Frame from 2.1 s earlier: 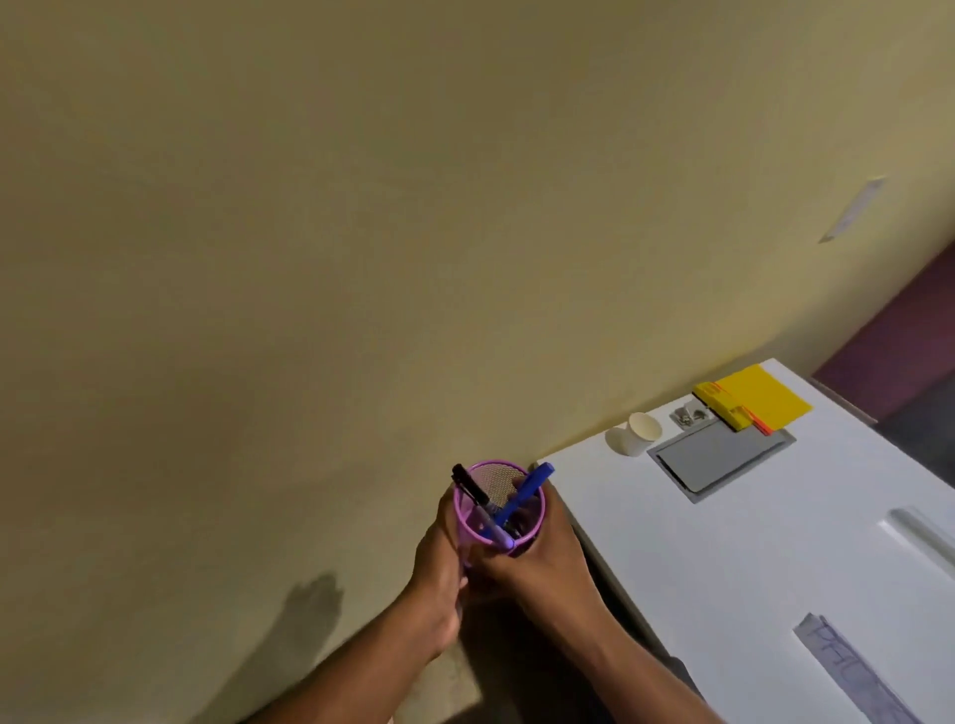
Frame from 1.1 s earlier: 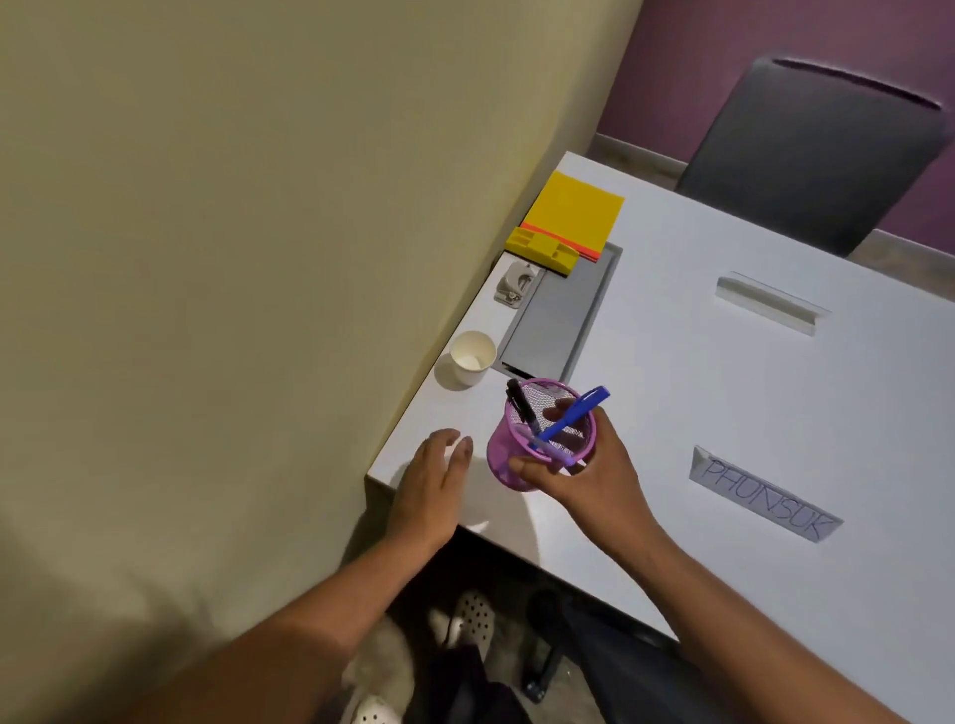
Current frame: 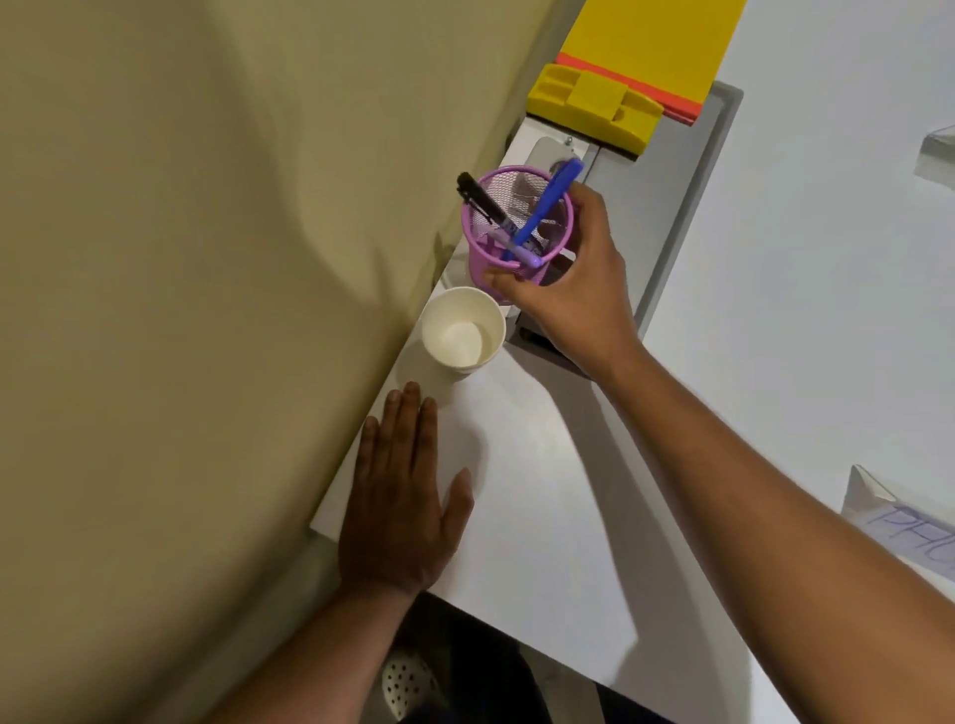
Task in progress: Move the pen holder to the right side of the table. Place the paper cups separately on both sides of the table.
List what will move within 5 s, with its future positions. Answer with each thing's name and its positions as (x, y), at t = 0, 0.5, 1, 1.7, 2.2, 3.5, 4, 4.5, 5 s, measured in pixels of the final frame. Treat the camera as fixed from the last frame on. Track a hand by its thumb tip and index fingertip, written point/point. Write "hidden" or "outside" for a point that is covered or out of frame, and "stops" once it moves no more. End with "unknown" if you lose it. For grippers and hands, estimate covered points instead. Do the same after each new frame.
purple mesh pen holder with pens: (515, 233) (499, 232) (493, 222) (492, 236) stops
right hand: (484, 269)/(552, 189) (474, 280)/(539, 196) (470, 270)/(538, 190) (534, 356)/(547, 311) (430, 391)/(472, 308) unknown

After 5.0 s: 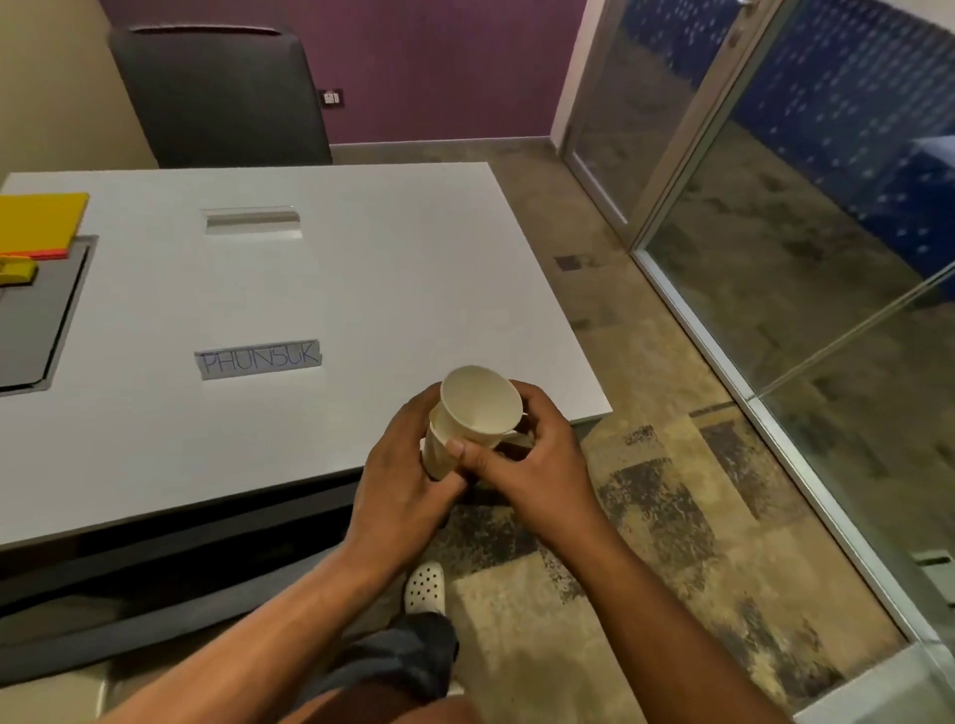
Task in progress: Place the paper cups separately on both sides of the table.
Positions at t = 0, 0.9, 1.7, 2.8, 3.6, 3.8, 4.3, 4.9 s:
white paper cup: (477, 409) (371, 293) (339, 319) stops
white paper cup: (448, 445) (359, 333) (376, 343) (482, 320) (832, 353) (871, 344) (847, 263) (769, 157)
left hand: (466, 460)/(451, 386) (391, 340)/(341, 317) (403, 339)/(350, 331) (504, 332)/(469, 297) (841, 385)/(836, 333) (886, 373)/(873, 328) (851, 288)/(840, 256) (779, 171)/(758, 154)
right hand: (452, 447)/(489, 382) (364, 312)/(373, 280) (337, 332)/(338, 304) (476, 344)/(485, 305) (818, 363)/(840, 338) (856, 353)/(879, 332) (839, 266)/(857, 249) (766, 162)/(772, 144)

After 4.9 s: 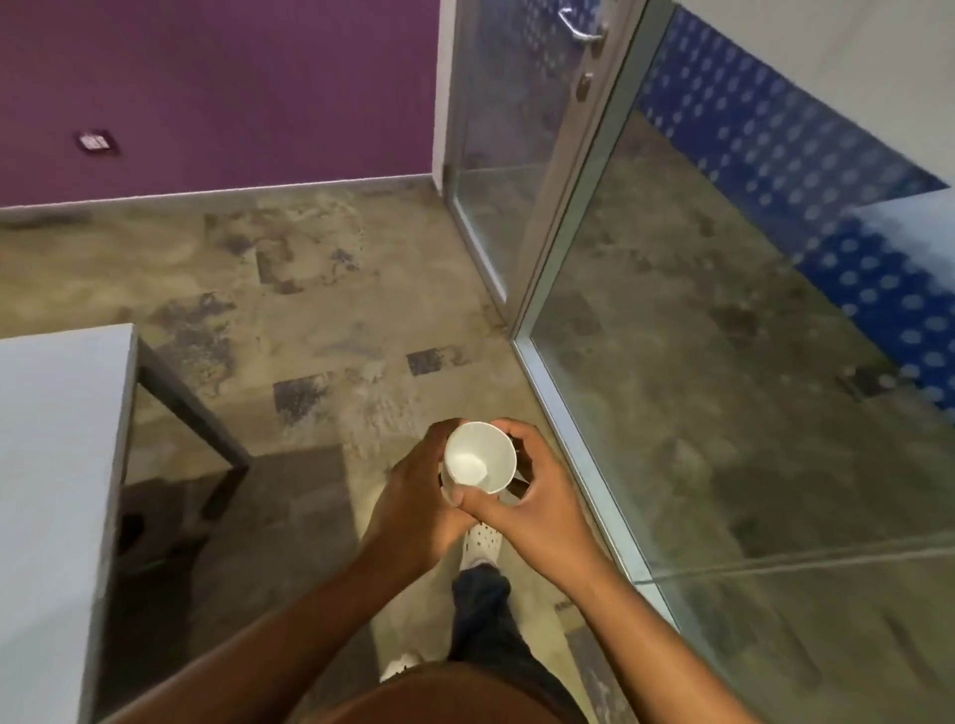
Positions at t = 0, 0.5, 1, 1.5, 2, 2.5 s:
white paper cup: (477, 460) (365, 283) (129, 269) outside outside outside
left hand: (496, 497)/(472, 433) (390, 305)/(351, 254) (173, 268)/(105, 249) outside outside outside
right hand: (451, 495)/(485, 430) (355, 302)/(357, 256) (134, 298)/(113, 250) outside outside outside

